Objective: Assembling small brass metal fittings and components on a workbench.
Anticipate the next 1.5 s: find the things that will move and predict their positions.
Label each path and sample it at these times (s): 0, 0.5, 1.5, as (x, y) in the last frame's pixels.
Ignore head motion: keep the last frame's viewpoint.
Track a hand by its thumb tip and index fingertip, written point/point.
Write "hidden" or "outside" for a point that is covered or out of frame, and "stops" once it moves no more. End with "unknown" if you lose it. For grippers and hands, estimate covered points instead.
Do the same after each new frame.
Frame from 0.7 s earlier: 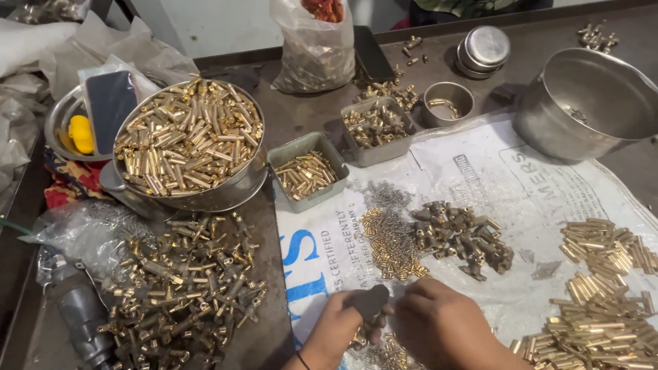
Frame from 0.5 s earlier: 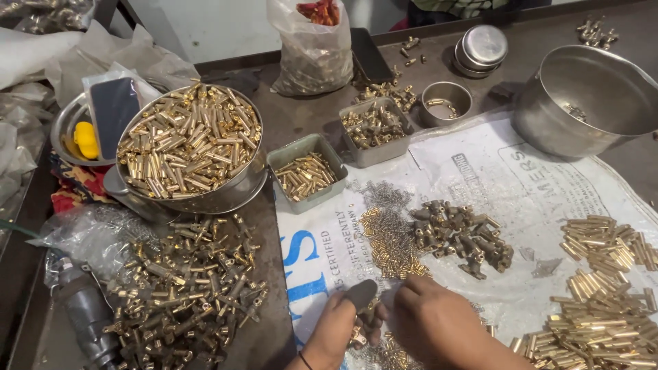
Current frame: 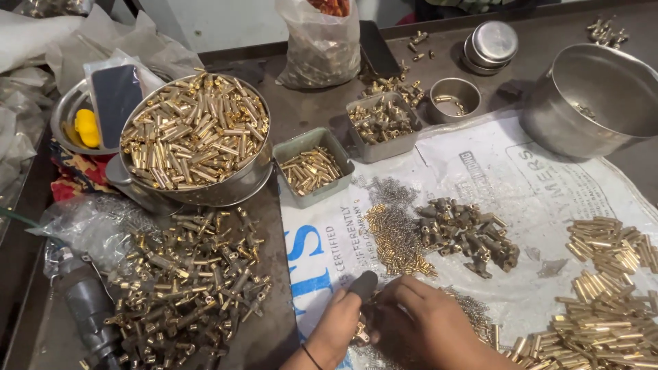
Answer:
bunch of black and brass valve stems: (361, 331) (376, 340) (373, 341)
left hand: (361, 291)/(377, 300) (379, 302)/(387, 319) (389, 309)/(399, 306)
right hand: (386, 317)/(387, 304) (431, 276)/(432, 269) (475, 263)/(473, 250)

